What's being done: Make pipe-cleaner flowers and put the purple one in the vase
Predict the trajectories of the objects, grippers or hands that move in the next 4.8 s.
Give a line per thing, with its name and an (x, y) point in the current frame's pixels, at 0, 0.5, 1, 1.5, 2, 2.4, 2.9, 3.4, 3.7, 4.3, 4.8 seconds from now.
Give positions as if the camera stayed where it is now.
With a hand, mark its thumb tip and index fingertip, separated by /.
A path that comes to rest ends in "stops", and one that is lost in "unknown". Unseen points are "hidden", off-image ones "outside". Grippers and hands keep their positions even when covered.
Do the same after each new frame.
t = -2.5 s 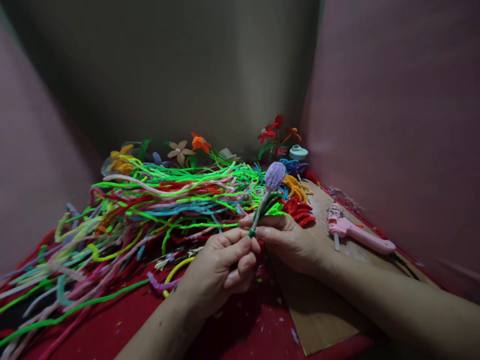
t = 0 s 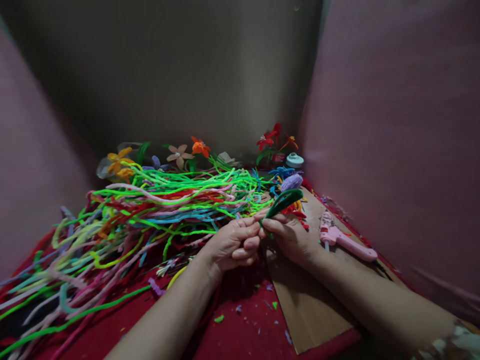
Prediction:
purple pipe-cleaner flower with green leaf: (279, 205) (279, 211) (275, 209) (271, 210) (264, 217) (261, 228) (265, 221) stops
left hand: (263, 227)/(263, 234) (256, 236)/(260, 241) (260, 232)/(256, 248) (258, 232)/(260, 246) (239, 217)/(239, 224) (247, 232)/(245, 228) (246, 222)/(248, 234) (249, 230)/(243, 231) (242, 219)/(242, 238) (243, 220)/(238, 238) (247, 229)/(243, 220)
right hand: (263, 224)/(257, 221) (262, 225)/(255, 223) (261, 230)/(252, 221) (262, 229)/(256, 224) (258, 239)/(261, 249) (259, 254)/(252, 256) (265, 241)/(260, 245) (266, 241)/(259, 242) (266, 243)/(258, 242) (267, 243)/(256, 242) (266, 238)/(257, 240)

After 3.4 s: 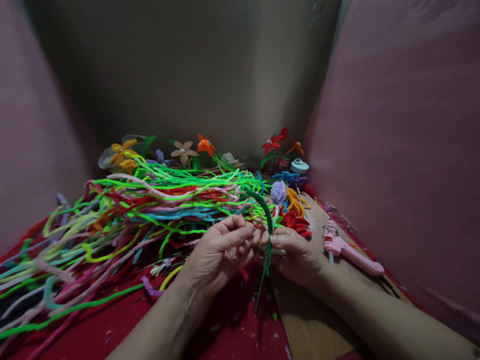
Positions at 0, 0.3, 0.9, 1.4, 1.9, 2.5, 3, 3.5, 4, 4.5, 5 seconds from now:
purple pipe-cleaner flower with green leaf: (272, 222) (271, 222) (271, 222) (273, 221) (275, 213) (276, 215) (275, 214) (277, 210) stops
small white spool of thread: (277, 252) (277, 252) (277, 253) (277, 251) (277, 240) hidden hidden hidden hidden hidden hidden
left hand: (255, 231)/(248, 232) (248, 218)/(247, 239) (248, 220)/(243, 238) (253, 230)/(248, 220) (251, 222)/(254, 232) (253, 246)/(258, 251) (256, 244)/(264, 239) (269, 236)/(266, 252) (265, 239)/(266, 244) (255, 243)/(263, 240) (264, 235)/(263, 252)
right hand: (272, 244)/(264, 244) (271, 246)/(263, 245) (272, 246)/(261, 245) (271, 241)/(262, 242) (271, 230)/(262, 227) (265, 234)/(264, 241) (263, 235)/(257, 236) (267, 233)/(258, 222) (268, 231)/(259, 222) (264, 233)/(256, 227) (265, 234)/(257, 228)

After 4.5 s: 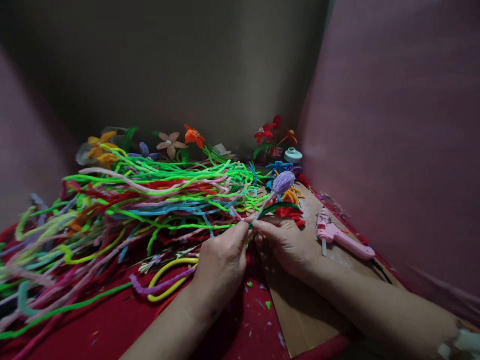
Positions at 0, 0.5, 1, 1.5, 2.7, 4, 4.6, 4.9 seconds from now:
left hand: (246, 236)/(255, 232) (255, 227)/(254, 244) (255, 231)/(258, 243) (246, 239)/(248, 239) (259, 230)/(264, 247) (253, 233)/(257, 232) (258, 229)/(249, 250) (256, 227)/(258, 243)

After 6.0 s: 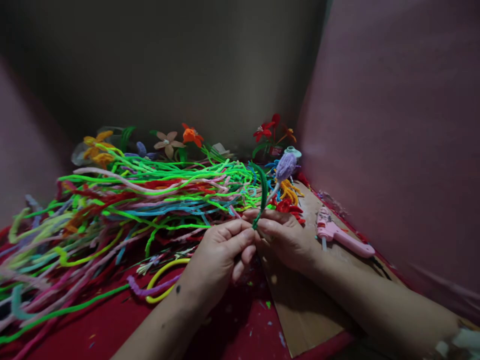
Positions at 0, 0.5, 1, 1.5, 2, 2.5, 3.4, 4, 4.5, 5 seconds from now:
purple pipe-cleaner flower with green leaf: (270, 196) (270, 197) (257, 205) (252, 211) (248, 218) (248, 210) (245, 225) (250, 211) (246, 213) (242, 220)
left hand: (257, 229)/(257, 246) (261, 234)/(269, 252) (259, 235)/(253, 233) (257, 237)/(254, 248) (256, 239)/(253, 254) (258, 235)/(249, 238) (253, 241)/(247, 262) (255, 231)/(249, 242) (257, 239)/(248, 251) (254, 241)/(248, 259)
right hand: (258, 225)/(248, 213) (262, 228)/(256, 233) (251, 239)/(256, 253) (246, 251)/(252, 266) (248, 260)/(259, 273) (251, 247)/(254, 256) (253, 263)/(242, 281) (251, 247)/(254, 262) (246, 252)/(260, 268) (255, 261)/(245, 278)

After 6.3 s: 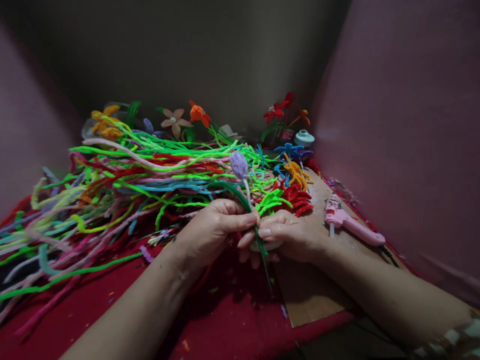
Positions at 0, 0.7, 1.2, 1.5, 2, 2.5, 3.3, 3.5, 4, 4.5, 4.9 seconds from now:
purple pipe-cleaner flower with green leaf: (247, 200) (248, 194) (250, 200) (259, 191) (251, 196) (250, 187) (245, 193) (249, 187) (242, 186) (246, 192) (252, 188)
small white spool of thread: (266, 246) (265, 236) (268, 247) (269, 233) (267, 237) (266, 239) (264, 248) (263, 239) (262, 234) (265, 241) (265, 241)
left hand: (262, 218)/(254, 247) (263, 212)/(257, 227) (260, 213)/(263, 228) (262, 207)/(258, 222) (262, 211)/(254, 231) (268, 211)/(259, 228) (258, 216)/(262, 227) (255, 202)/(261, 207) (261, 207)/(255, 219) (256, 206)/(268, 199) (256, 208)/(260, 199)
right hand: (259, 236)/(242, 252) (253, 226)/(248, 245) (261, 235)/(243, 257) (260, 219)/(250, 238) (257, 220)/(245, 243) (256, 224)/(249, 245) (257, 239)/(242, 248) (256, 229)/(242, 236) (252, 221)/(250, 237) (258, 217)/(243, 243) (255, 232)/(244, 244)

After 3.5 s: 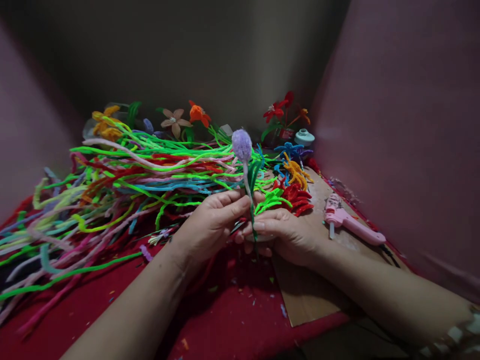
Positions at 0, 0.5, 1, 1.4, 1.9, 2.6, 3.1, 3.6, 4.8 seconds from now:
purple pipe-cleaner flower with green leaf: (247, 186) (241, 185) (245, 192) (251, 188) (248, 191) (240, 195) (244, 194) (252, 197) (251, 208)
small white spool of thread: (263, 238) (261, 233) (264, 241) (264, 240) (264, 237) (267, 241) (267, 247) hidden (271, 241)
left hand: (254, 202)/(260, 206) (260, 207)/(254, 218) (255, 205)/(267, 199) (255, 207)/(259, 199) (260, 211)/(255, 207) (257, 212)/(256, 213) (254, 209)/(265, 207) (263, 219)/(253, 231) unknown
right hand: (255, 228)/(241, 235) (252, 220)/(249, 236) (257, 217)/(242, 242) (254, 231)/(243, 243) (253, 224)/(246, 242) (256, 225)/(244, 244) (256, 232)/(248, 252) (253, 239)/(252, 254) (255, 235)/(250, 237)

